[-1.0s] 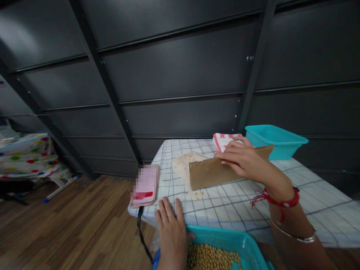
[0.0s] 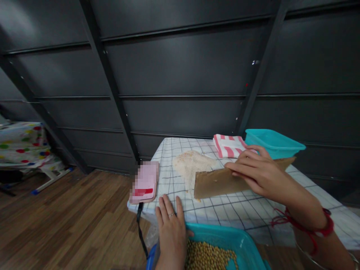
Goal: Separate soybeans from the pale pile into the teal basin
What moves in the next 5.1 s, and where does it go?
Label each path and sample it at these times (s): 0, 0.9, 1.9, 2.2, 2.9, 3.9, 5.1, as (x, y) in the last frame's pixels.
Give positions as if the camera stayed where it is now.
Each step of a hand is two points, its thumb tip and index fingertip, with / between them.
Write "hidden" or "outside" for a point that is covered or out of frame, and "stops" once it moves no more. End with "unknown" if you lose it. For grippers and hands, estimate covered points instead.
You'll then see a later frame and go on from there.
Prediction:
brown cardboard strip: (238, 179) (238, 182) (240, 190) (239, 184) (237, 179) (228, 178) (232, 193)
right hand: (237, 170)/(224, 169) (240, 173)/(226, 171) (246, 180)/(230, 181) (235, 175)/(223, 174) (231, 168)/(221, 167) (220, 170)/(211, 168) (238, 184)/(221, 190)

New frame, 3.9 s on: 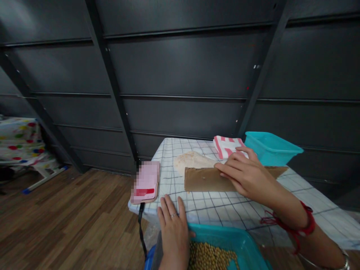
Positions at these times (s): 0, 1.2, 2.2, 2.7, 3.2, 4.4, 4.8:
brown cardboard strip: (232, 178) (237, 193) (239, 165) (236, 167) (238, 177) (249, 203) (255, 180)
right hand: (224, 171)/(215, 169) (242, 185)/(226, 191) (231, 156)/(222, 154) (228, 158)/(219, 157) (232, 169)/(220, 167) (258, 198)/(240, 204) (255, 170)/(243, 167)

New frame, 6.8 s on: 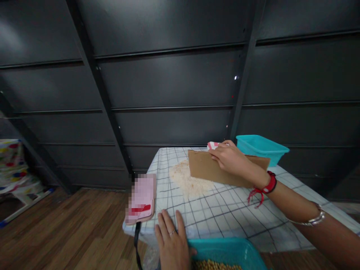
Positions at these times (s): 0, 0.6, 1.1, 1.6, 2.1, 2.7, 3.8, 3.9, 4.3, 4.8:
brown cardboard strip: (226, 169) (224, 176) (230, 185) (234, 191) (244, 206) (211, 163) (212, 169) (211, 169) (219, 160) (217, 175)
right hand: (214, 155)/(211, 158) (214, 165)/(210, 165) (221, 176)/(215, 176) (232, 183)/(218, 185) (250, 197)/(236, 205) (209, 159)/(198, 159) (209, 159)/(203, 161) (208, 160)/(202, 161) (215, 153)/(205, 153) (214, 163)/(207, 164)

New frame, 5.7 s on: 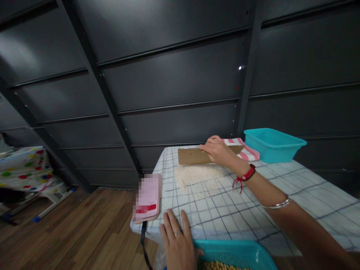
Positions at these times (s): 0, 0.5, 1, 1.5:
brown cardboard strip: (209, 155) (207, 158) (206, 153) (209, 173)
right hand: (206, 149)/(200, 151) (203, 151)/(198, 153) (201, 146)/(195, 147) (199, 165)/(196, 169)

